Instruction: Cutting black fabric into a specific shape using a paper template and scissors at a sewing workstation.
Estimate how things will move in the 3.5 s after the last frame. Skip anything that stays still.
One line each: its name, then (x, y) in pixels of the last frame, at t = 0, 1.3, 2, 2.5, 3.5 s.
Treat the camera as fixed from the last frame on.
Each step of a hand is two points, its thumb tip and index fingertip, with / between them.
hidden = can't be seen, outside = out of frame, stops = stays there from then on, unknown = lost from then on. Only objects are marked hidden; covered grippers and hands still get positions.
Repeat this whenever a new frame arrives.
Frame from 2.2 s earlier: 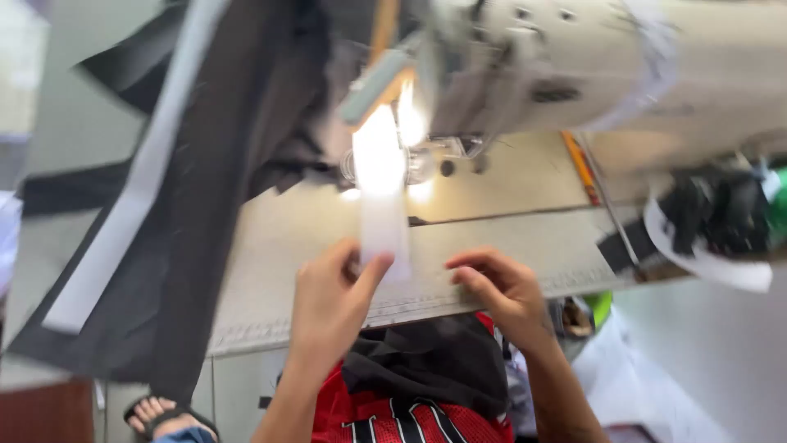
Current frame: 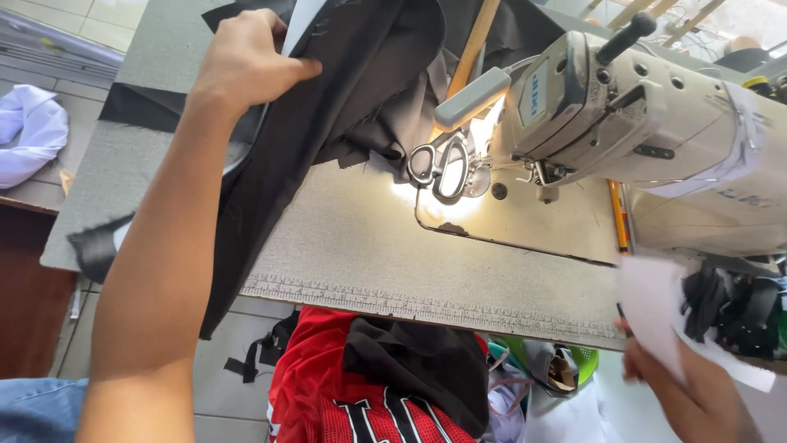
white paper template strip: (652, 308) (589, 249) stops
bundle of black strips with white interfacing: (280, 117) outside (343, 361) (405, 367) (360, 338)
large crumpled black fabric: (393, 105) (393, 105) (393, 105) (393, 105) (302, 148)
left hand: (321, 69)/(293, 53) outside/(219, 386) (211, 339)/(258, 289) (323, 376)/(345, 340) (272, 270)/(298, 260)
right hand: (643, 350)/(628, 331) outside/(417, 385) outside/(447, 405) (510, 440)/(498, 401) (406, 246)/(409, 218)

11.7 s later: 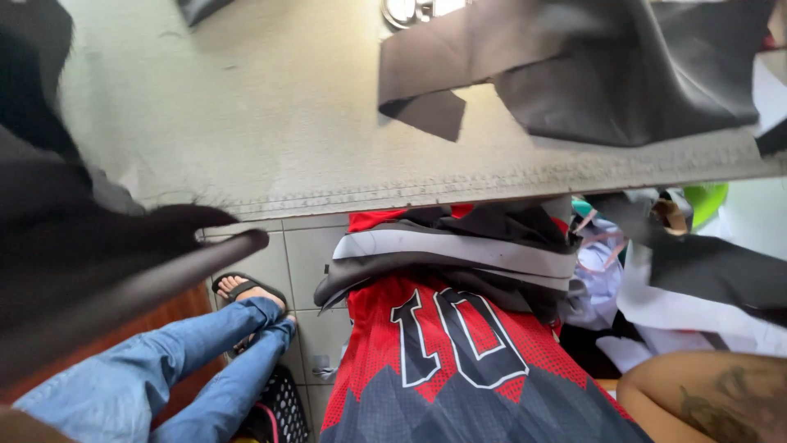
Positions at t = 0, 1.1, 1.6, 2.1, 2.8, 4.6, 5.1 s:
large crumpled black fabric: hidden outside (735, 286) (641, 281) (701, 209) stops
L-shaped black fabric piece: (590, 74) (590, 74) (590, 74) (590, 74) (573, 79) (364, 124) (364, 124)
black fabric offcut: hidden hidden hidden hidden hidden (449, 315) (510, 262)

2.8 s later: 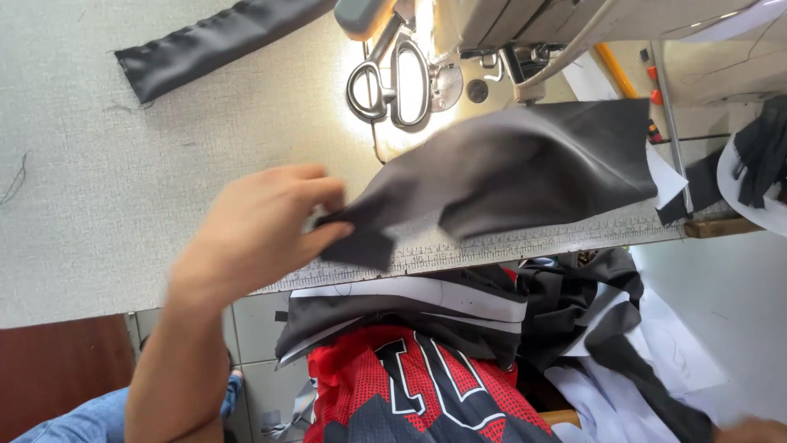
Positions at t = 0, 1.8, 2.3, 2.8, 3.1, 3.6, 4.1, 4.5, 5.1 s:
L-shaped black fabric piece: (516, 172) (342, 230) stops
black fabric offcut: hidden (412, 371) (469, 309) stops
black-handled tailor scissors: (391, 74) (391, 74) (391, 74) (391, 74) (376, 41) (342, 41) (318, 44) (315, 50) (274, 310)
wooden ruler: hidden hidden hidden outside outside outside outside outside (395, 251)
right hand: (655, 419)/(640, 404) (600, 346)/(597, 343) (512, 329)/(501, 315) (346, 19)/outside (346, 25)/outside (324, 12)/outside (287, 40)/(306, 5) (267, 38)/(273, 16) (287, 311)/(290, 309)

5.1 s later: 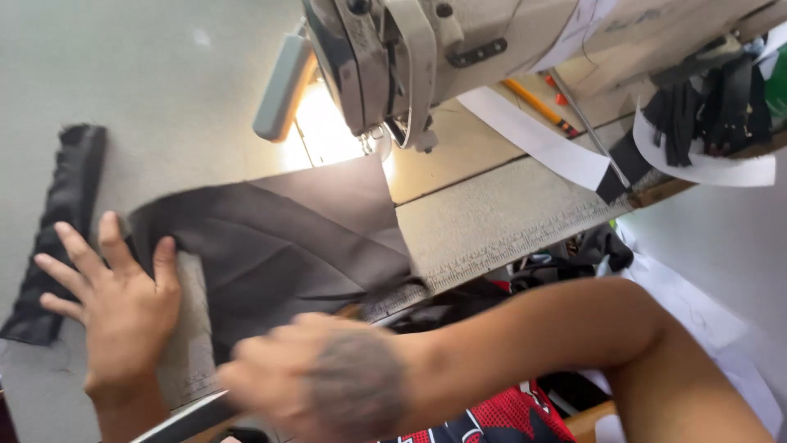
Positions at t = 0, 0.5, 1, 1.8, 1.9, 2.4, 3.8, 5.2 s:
white paper template strip: (535, 138) (535, 138) (535, 138) (535, 138) (535, 138) (463, 152) (657, 203) (464, 204)
L-shaped black fabric piece: (295, 246) (295, 246) (257, 250) (217, 280) (214, 283) (165, 312) (234, 280) (300, 261)
narrow sewn black fabric band: (59, 221) (87, 157) (67, 212) outside outside outside (478, 297) (582, 113)
black-handled tailor scissors: (246, 400) (616, 185) (588, 147) (576, 172) stops
wooden ruler: (338, 317) (556, 121) (520, 100) (530, 101) stops
left hand: (170, 247)/(108, 220) (117, 193)/(46, 169) (62, 272)/(51, 265) (4, 307)/outside (4, 311)/outside outside (457, 307)/(483, 296) (299, 283)/(304, 240)
right hand: (257, 398)/(261, 395) (589, 170)/(602, 163) (534, 116)/(545, 78) (485, 164)/(480, 154) (471, 179)/(470, 153) (469, 171)/(474, 160) (724, 154)/(730, 153) (450, 185)/(463, 124)

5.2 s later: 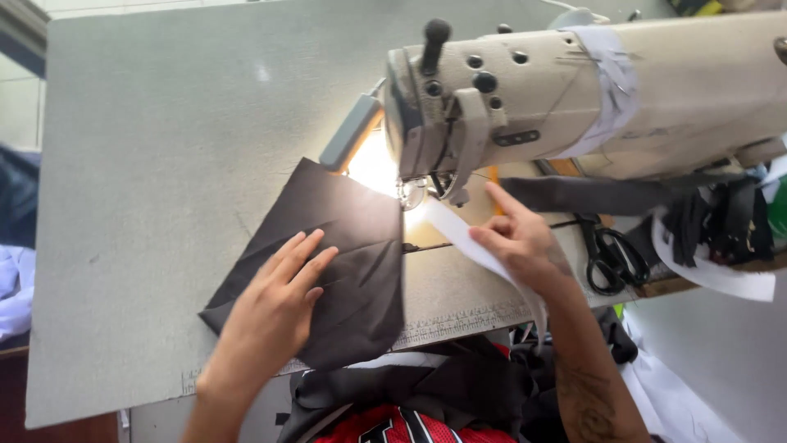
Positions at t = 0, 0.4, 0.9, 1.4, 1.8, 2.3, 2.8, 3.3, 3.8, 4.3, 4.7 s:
white paper template strip: (482, 252) (529, 236) (537, 247) (502, 242) (492, 234) (496, 229) (488, 199) (472, 218) (433, 236) (418, 236) (410, 235)
L-shaped black fabric piece: (330, 271) (260, 196) (255, 198) (249, 222) (255, 240) (270, 222) stops
black-handled tailor scissors: (603, 246) (603, 246) (603, 246) (603, 246) (603, 246) (603, 246) (601, 244) (621, 263) (649, 331) (512, 358) (466, 348)
left hand: (319, 293)/(334, 255) (273, 218)/(256, 177) (258, 264)/(207, 236) (278, 359)/(267, 363) (269, 371)/(253, 366) (535, 312)/(509, 262) (495, 232)/(491, 192) (475, 288)/(480, 267) (412, 316)/(410, 308) (397, 321)/(394, 326) (386, 321)/(385, 324)
right hand: (472, 233)/(491, 183) (531, 220)/(528, 203) (534, 221)/(534, 220) (498, 204)/(502, 199) (519, 197)/(521, 186) (589, 264)/(596, 237) (607, 268)/(607, 243) (640, 274)/(634, 253) (711, 396)/(676, 333) (596, 409)/(551, 361) (545, 389)/(509, 349)

